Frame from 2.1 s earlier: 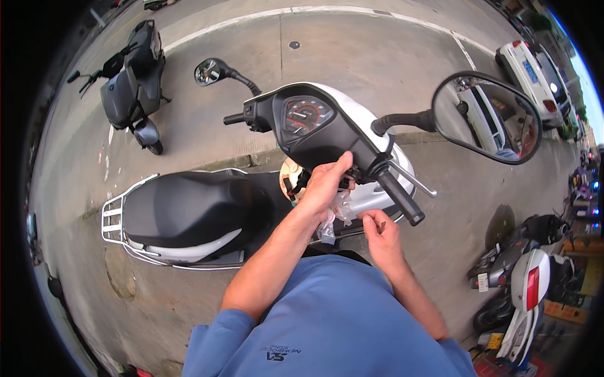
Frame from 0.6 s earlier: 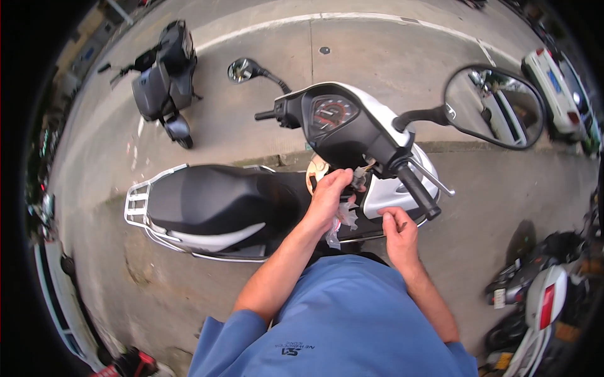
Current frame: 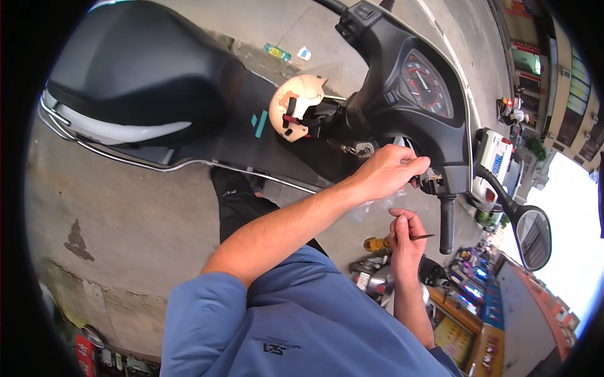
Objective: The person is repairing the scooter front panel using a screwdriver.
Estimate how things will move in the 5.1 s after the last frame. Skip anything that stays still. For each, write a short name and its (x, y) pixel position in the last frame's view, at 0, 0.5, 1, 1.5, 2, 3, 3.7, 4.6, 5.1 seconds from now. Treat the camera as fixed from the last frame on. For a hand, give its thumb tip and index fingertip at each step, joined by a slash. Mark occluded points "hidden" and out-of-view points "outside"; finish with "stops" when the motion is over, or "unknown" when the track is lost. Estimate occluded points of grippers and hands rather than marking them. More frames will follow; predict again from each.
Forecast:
yellow-handled screwdriver: (394, 241) (378, 242) (392, 240) (422, 238) (422, 240) (426, 225) (416, 224) stops
small clear plastic bag: (377, 202) (379, 208) (374, 201) (384, 205) (376, 200) (365, 201) (380, 199) (394, 201) (397, 204)
left hand: (427, 163)/(416, 177) (426, 160)/(419, 174) (418, 163)/(410, 175) (426, 163)/(420, 179) (413, 158)/(412, 174) (417, 172)/(413, 177) (419, 169)/(420, 174) (427, 189)/(431, 178) (434, 184)/(429, 175)
right hand: (401, 216)/(392, 212) (373, 222)/(367, 220) (386, 222)/(378, 217) (422, 218)/(426, 201) (424, 219)/(432, 198) (418, 211)/(438, 185) (414, 201)/(429, 180) (417, 199)/(423, 179) (421, 197)/(426, 180)

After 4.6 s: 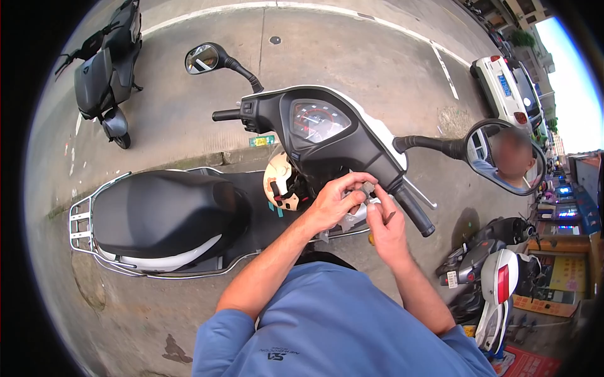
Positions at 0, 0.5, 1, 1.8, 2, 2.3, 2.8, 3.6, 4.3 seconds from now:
yellow-handled screwdriver: (384, 225) (385, 224) (384, 230) (378, 231) (378, 231) (381, 232) hidden hidden (410, 253)
small handlebar switch with wired connector: (368, 189) (368, 189) (366, 193) (367, 187) (369, 185) (370, 187) (363, 190) (360, 188) (357, 185)
left hand: (368, 196)/(375, 181) (367, 190)/(372, 180) (362, 197)/(370, 182) (363, 189)/(360, 187) (364, 185)/(362, 186) (366, 181)/(363, 182) (362, 175)/(354, 182) (355, 171)/(355, 196) (355, 170)/(358, 195)
right hand: (370, 207)/(374, 185) (370, 205)/(374, 185) (370, 219)/(377, 193) (365, 220)/(377, 188) (365, 222)/(376, 190) (369, 223)/(379, 192) (382, 235)/(377, 225) (377, 238)/(373, 236) (406, 244)/(401, 246)

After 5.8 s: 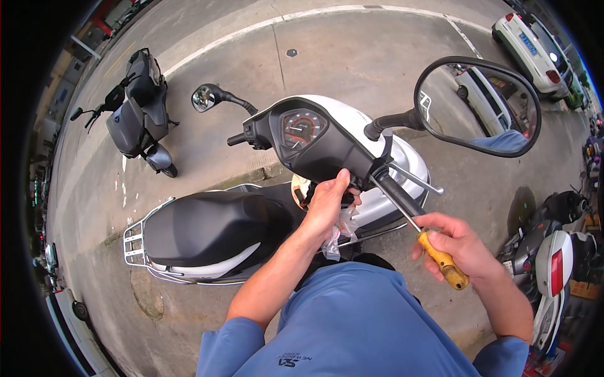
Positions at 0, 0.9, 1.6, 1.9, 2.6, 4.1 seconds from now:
yellow-handled screwdriver: (427, 242) (435, 214) (431, 219) (432, 216) (430, 208) (427, 205)
right hand: (431, 233)/(414, 225) (440, 211)/(420, 207) (441, 241)/(439, 223) (442, 234)/(444, 224) (437, 226)/(436, 209) (438, 222)/(435, 205)

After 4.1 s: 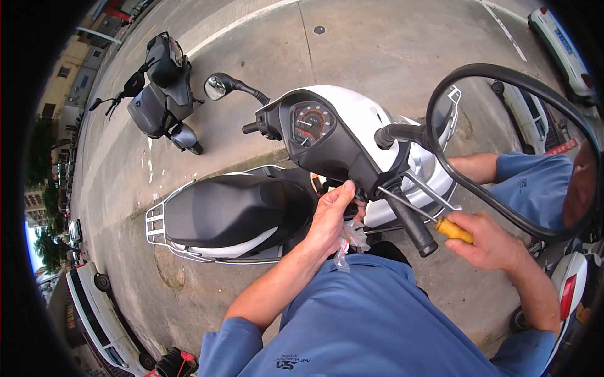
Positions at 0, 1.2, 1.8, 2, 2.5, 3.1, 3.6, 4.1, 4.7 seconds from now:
yellow-handled screwdriver: (441, 223) (440, 221) (441, 220) (440, 221) (441, 219) (442, 229) (441, 236) (447, 227) (448, 225)
left hand: (348, 179)/(363, 201) (355, 186)/(365, 202) (357, 189)/(364, 201) (354, 185)/(364, 202) (355, 184)/(364, 201) (359, 181)/(369, 198) (366, 187)/(370, 199) (370, 191)/(364, 201) (367, 192)/(362, 202)
right hand: (448, 245)/(450, 225) (449, 241)/(448, 221) (451, 239)/(450, 220) (450, 240)/(450, 221) (452, 240)/(450, 220) (448, 256)/(454, 245) (445, 263)/(452, 248) (448, 243)/(459, 234) (448, 240)/(458, 230)

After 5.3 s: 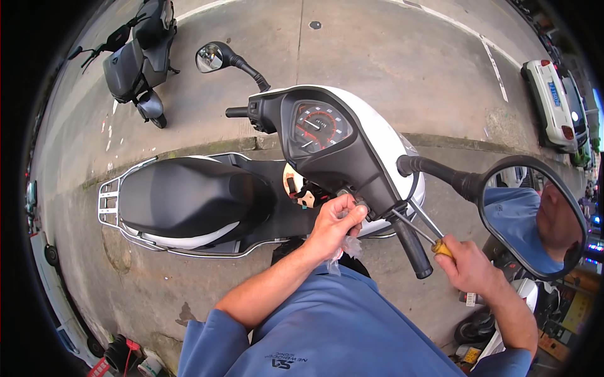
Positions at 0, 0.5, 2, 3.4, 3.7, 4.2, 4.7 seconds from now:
yellow-handled screwdriver: (438, 246) (445, 254) (454, 251) (449, 250) (448, 251) (444, 258) (444, 258)
right hand: (438, 259)/(447, 249) (447, 273)/(454, 262) (462, 273)/(469, 257) (459, 269)/(464, 252) (458, 272)/(463, 254) (450, 279)/(458, 262) (450, 277)/(462, 268)

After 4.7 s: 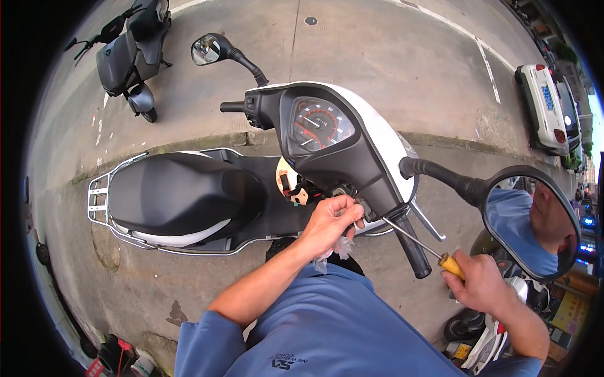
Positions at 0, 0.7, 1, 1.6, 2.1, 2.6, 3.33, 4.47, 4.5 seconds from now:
yellow-handled screwdriver: (442, 258) (444, 253) (444, 252) (434, 265) (435, 253) (433, 252) (434, 254) (456, 267) (460, 273)
small clear plastic bag: (334, 252) (335, 253) (340, 255) (339, 254) (339, 253) (336, 252) (325, 238) (332, 239) (333, 240)
left hand: (361, 206)/(358, 217) (363, 210)/(355, 222) (363, 209)/(352, 221) (365, 207)/(355, 219) (366, 208)/(354, 221) (364, 207)/(354, 221) (363, 207)/(349, 215) (361, 194)/(356, 201) (363, 194)/(359, 200)
right hand: (447, 277)/(459, 269) (449, 267)/(459, 258) (448, 265)/(458, 258) (434, 284)/(447, 280) (436, 272)/(447, 263) (438, 266)/(446, 256) (439, 268)/(445, 257) (455, 288)/(459, 281) (460, 294)/(463, 288)

